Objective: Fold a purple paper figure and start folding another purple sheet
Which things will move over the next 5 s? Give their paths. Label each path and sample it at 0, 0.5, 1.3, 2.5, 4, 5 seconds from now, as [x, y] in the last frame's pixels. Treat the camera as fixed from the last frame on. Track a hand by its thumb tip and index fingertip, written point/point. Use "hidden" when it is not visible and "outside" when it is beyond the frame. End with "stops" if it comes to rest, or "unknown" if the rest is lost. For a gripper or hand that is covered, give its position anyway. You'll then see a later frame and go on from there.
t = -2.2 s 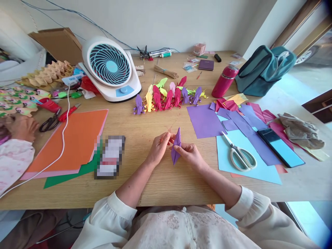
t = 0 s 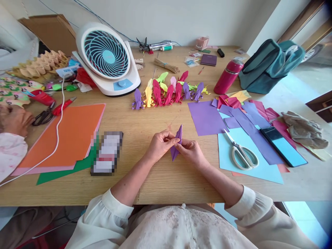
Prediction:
left hand: [181, 140]/[176, 143] [179, 137]/[172, 143] [177, 136]/[172, 142] [180, 138]/[172, 143] [184, 147]/[173, 151] [182, 143]/[182, 144]
right hand: [173, 144]/[176, 153] [176, 142]/[178, 148] [176, 145]/[181, 148] [174, 145]/[177, 151] [179, 143]/[182, 141] [183, 138]/[188, 138]

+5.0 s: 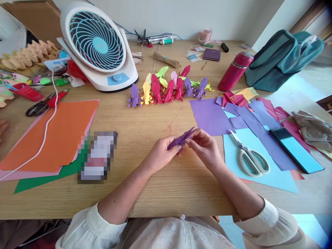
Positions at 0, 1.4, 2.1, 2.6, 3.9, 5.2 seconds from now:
purple origami figure: [180, 140] [181, 166] [188, 163] [185, 163] [180, 164] [183, 163]
left hand: [185, 147]/[185, 147] [180, 159]/[182, 163] [182, 167]/[183, 167] [180, 170]/[184, 170] [179, 175]/[184, 169] [179, 172]/[183, 170]
right hand: [187, 141]/[191, 141] [191, 160]/[189, 160] [190, 164]/[192, 164] [189, 163]/[189, 165] [190, 162]/[190, 167] [195, 168]/[194, 174]

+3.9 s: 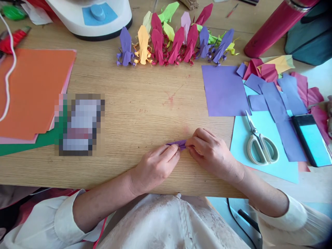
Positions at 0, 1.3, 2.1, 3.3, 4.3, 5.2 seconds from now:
left hand: [176, 156]/[182, 150] [176, 153]/[181, 151] [177, 155]/[187, 146] [180, 156]/[188, 149] stops
right hand: [190, 144]/[189, 148] [195, 151]/[193, 156] [196, 158]/[191, 159] [201, 160]/[189, 153] [198, 166]/[195, 161] [189, 162]/[187, 151]

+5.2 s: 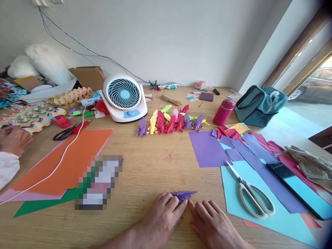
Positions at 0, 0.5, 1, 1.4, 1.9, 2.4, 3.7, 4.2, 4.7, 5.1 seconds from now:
purple origami figure: [183, 196] [183, 195] [182, 194] [182, 195] [182, 195] [185, 193] [179, 173] [177, 172] stops
left hand: [179, 216]/[189, 201] [177, 211]/[186, 200] [175, 213]/[185, 201] [177, 211]/[186, 200] [176, 210]/[187, 200] [180, 201]/[179, 208] [183, 170]/[182, 172] [181, 167]/[178, 171] [181, 168]/[177, 171] [178, 169]/[173, 173]
right hand: [192, 218]/[187, 203] [189, 215]/[184, 204] [191, 213]/[186, 205] [186, 219]/[181, 209] [193, 216]/[187, 212] [193, 211]/[186, 205] [182, 166]/[185, 171] [178, 171]/[180, 175] [180, 174]/[181, 177] [175, 174]/[177, 178]

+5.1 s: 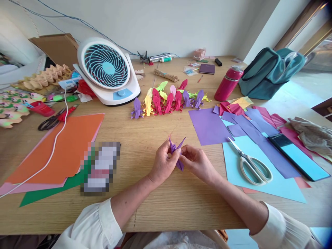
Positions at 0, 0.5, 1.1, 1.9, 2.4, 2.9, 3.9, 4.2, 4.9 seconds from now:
purple origami figure: [176, 154] [176, 155] [177, 155] [175, 156] [183, 153] [186, 150] stops
left hand: [180, 149]/[174, 154] [180, 147]/[177, 152] [183, 148]/[179, 150] [180, 145]/[175, 153] [180, 142]/[177, 150] [186, 149]/[181, 148] [178, 145]/[177, 141] [177, 144]/[174, 138] [179, 146]/[177, 147]
right hand: [176, 155]/[179, 158] [179, 157]/[181, 160] [178, 155]/[184, 162] [177, 160]/[180, 165] [181, 150]/[184, 156] [185, 147]/[187, 153] [181, 151]/[185, 154] stops

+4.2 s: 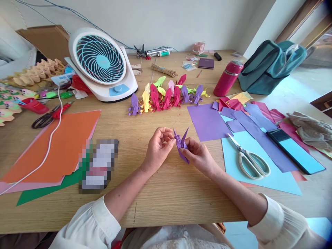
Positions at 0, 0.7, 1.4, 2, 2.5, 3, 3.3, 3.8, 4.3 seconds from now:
left hand: [176, 140]/[172, 134] [178, 142]/[176, 143] [179, 147]/[179, 148] [180, 143]/[178, 146] [177, 140]/[172, 149] [181, 146]/[179, 148] [179, 144]/[179, 147] [177, 147]/[179, 148] [178, 148]/[181, 149]

